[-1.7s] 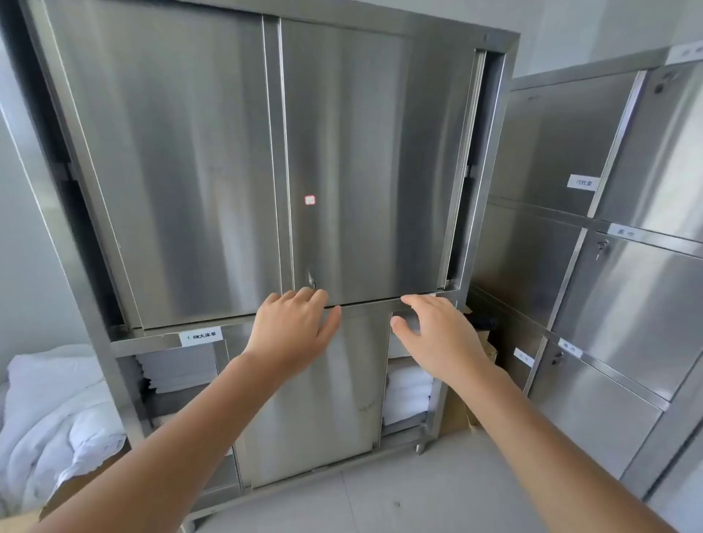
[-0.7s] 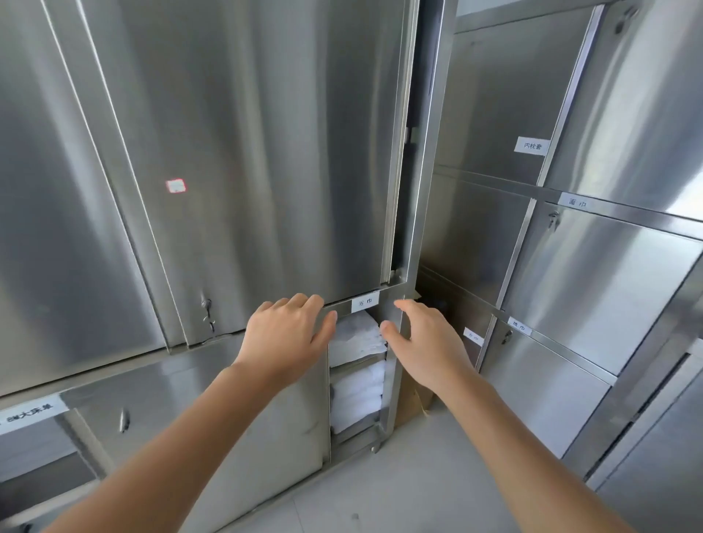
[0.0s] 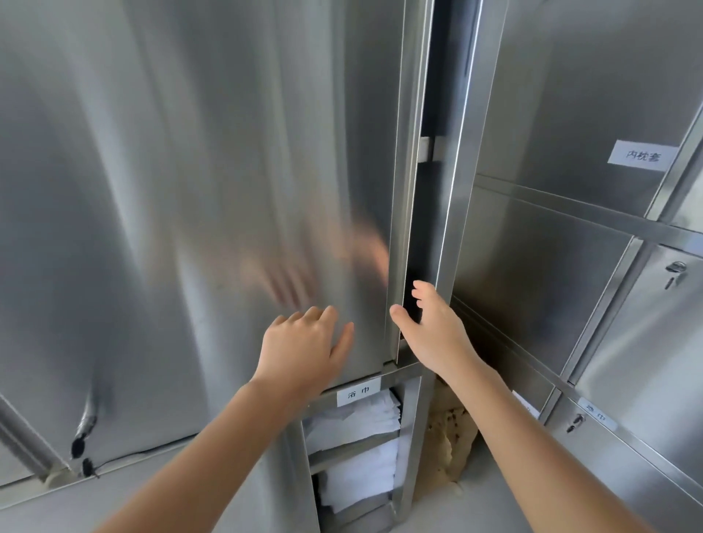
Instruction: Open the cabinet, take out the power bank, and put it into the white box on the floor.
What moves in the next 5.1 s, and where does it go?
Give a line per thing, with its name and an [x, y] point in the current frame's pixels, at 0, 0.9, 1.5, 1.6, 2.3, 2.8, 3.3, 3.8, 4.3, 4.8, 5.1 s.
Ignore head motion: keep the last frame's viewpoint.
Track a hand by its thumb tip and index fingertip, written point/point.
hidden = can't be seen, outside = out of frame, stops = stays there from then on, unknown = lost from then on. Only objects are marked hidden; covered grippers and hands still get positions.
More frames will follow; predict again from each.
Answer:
stainless steel sliding cabinet door with red-edged sticker: [209, 159] [140, 177] outside outside outside outside stops
white power bank with cable loop: hidden hidden hidden hidden [300, 342] [300, 342] [300, 342] [300, 342] [289, 346] [301, 342] [305, 291]
left hand: [346, 324]/[323, 336] [293, 330]/[278, 335] [171, 356]/[161, 364] [135, 366]/[131, 372] [130, 376]/[124, 383] [312, 310]/[296, 316] [276, 307]/[264, 309] [260, 312]/[250, 322] [262, 334]/[253, 350] [269, 345]/[259, 357] [268, 294]/[255, 306]
right hand: [393, 302]/[413, 277] [355, 308]/[377, 276] [260, 332]/[280, 297] [238, 337]/[258, 303] [236, 340]/[255, 309] [361, 297]/[367, 274] [319, 300]/[320, 281] [291, 315]/[287, 296] [293, 354]/[277, 330] [303, 355]/[293, 326] [305, 308]/[303, 275]

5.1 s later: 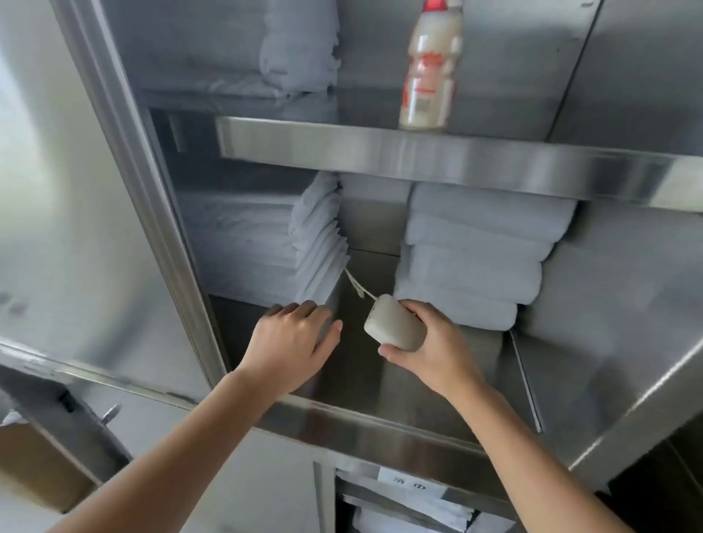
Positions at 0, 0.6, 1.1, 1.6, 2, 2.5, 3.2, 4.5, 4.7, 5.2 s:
white power bank with cable loop: [395, 325] [384, 332] [307, 390] outside hidden hidden hidden outside outside outside
left hand: [336, 319]/[324, 322] [325, 337]/[317, 339] [239, 417]/[224, 421] unknown
right hand: [379, 351]/[398, 306] [365, 363]/[383, 313] [296, 440]/[297, 372] unknown

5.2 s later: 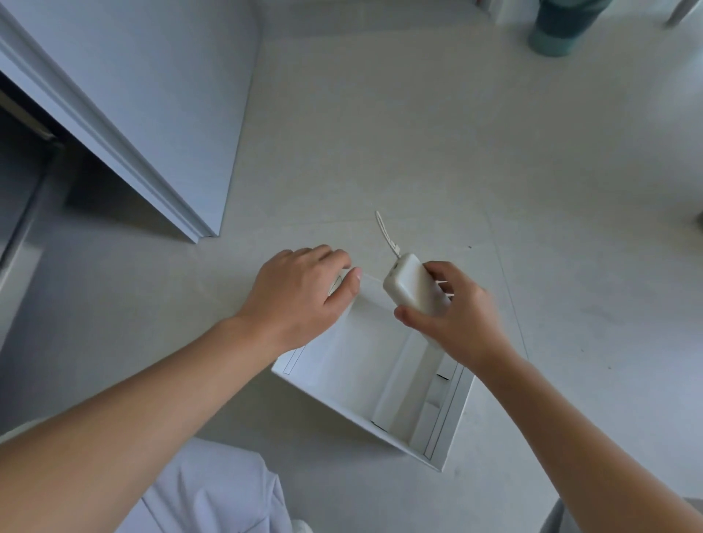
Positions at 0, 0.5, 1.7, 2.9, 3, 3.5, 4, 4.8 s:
white power bank with cable loop: [416, 289] [373, 334] [370, 342] [355, 324] [354, 323] [358, 319] stops
left hand: [354, 270]/[344, 275] [336, 314]/[323, 320] [335, 328]/[325, 325] [308, 323]/[301, 322] [307, 326]/[298, 324] [306, 321]/[300, 319] [308, 301]/[297, 304] [314, 306]/[305, 306]
right hand: [398, 311]/[418, 271] [363, 356]/[379, 315] [388, 342]/[404, 327] [366, 346]/[370, 319] [367, 344]/[372, 317] [362, 327]/[369, 307] [325, 350]/[315, 326] [350, 353]/[340, 320]

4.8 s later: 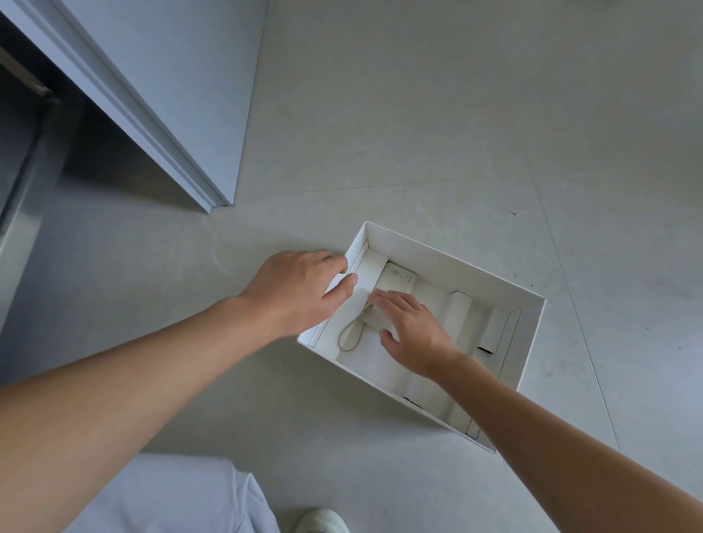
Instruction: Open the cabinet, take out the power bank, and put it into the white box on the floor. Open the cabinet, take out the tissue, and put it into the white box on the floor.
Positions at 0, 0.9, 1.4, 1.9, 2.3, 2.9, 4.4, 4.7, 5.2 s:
left hand: [351, 274]/[338, 275] outside unknown
right hand: [385, 331]/[372, 294] outside unknown

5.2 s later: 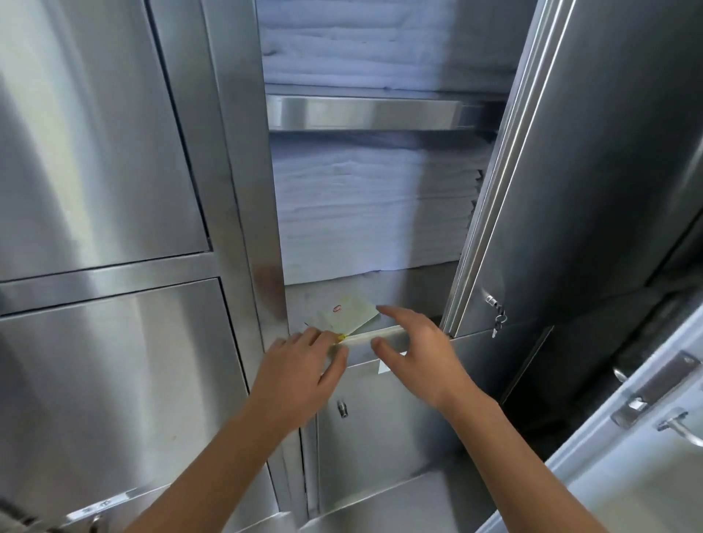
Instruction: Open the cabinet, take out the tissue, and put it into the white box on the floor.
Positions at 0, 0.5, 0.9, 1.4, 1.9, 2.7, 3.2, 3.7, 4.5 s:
white and yellow tissue pack: [344, 316] [344, 316] [344, 316] [336, 320] [342, 325] [389, 244] [402, 234] [406, 255] [486, 355]
left hand: [342, 349]/[338, 341] [358, 331]/[344, 330] [357, 329]/[345, 331] [350, 319]/[337, 323] [351, 319]/[340, 322] [365, 258]/[352, 258] [383, 249]/[370, 248] [380, 274]/[371, 277] [438, 347]/[436, 347]
right hand: [375, 339]/[377, 305] [377, 321]/[372, 293] [366, 322]/[359, 296] [351, 336]/[338, 308] [361, 338]/[347, 318] [401, 250]/[399, 247] [415, 240]/[414, 240] [415, 260]/[418, 264] [504, 374]/[497, 378]

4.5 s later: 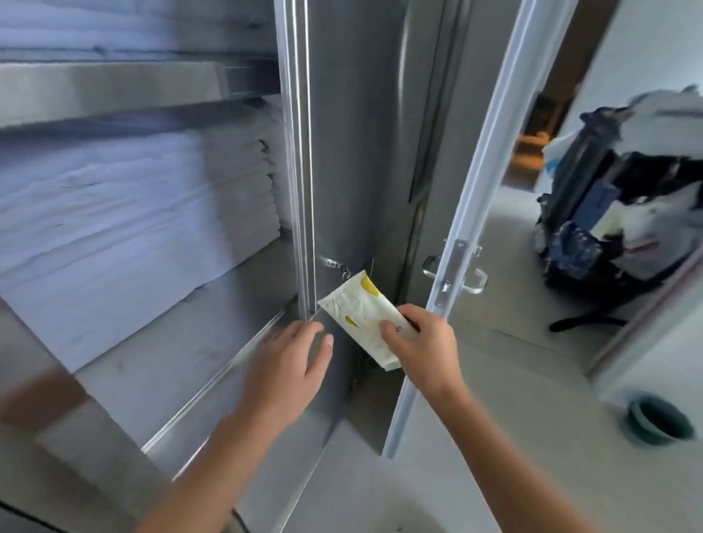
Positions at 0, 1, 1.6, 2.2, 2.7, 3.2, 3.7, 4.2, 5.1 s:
white and yellow tissue pack: [367, 319] outside outside outside outside outside outside outside outside
left hand: [325, 337]/[321, 336] outside/[646, 508] outside outside outside outside outside outside outside
right hand: [386, 326]/[385, 333] outside outside outside outside outside outside outside outside

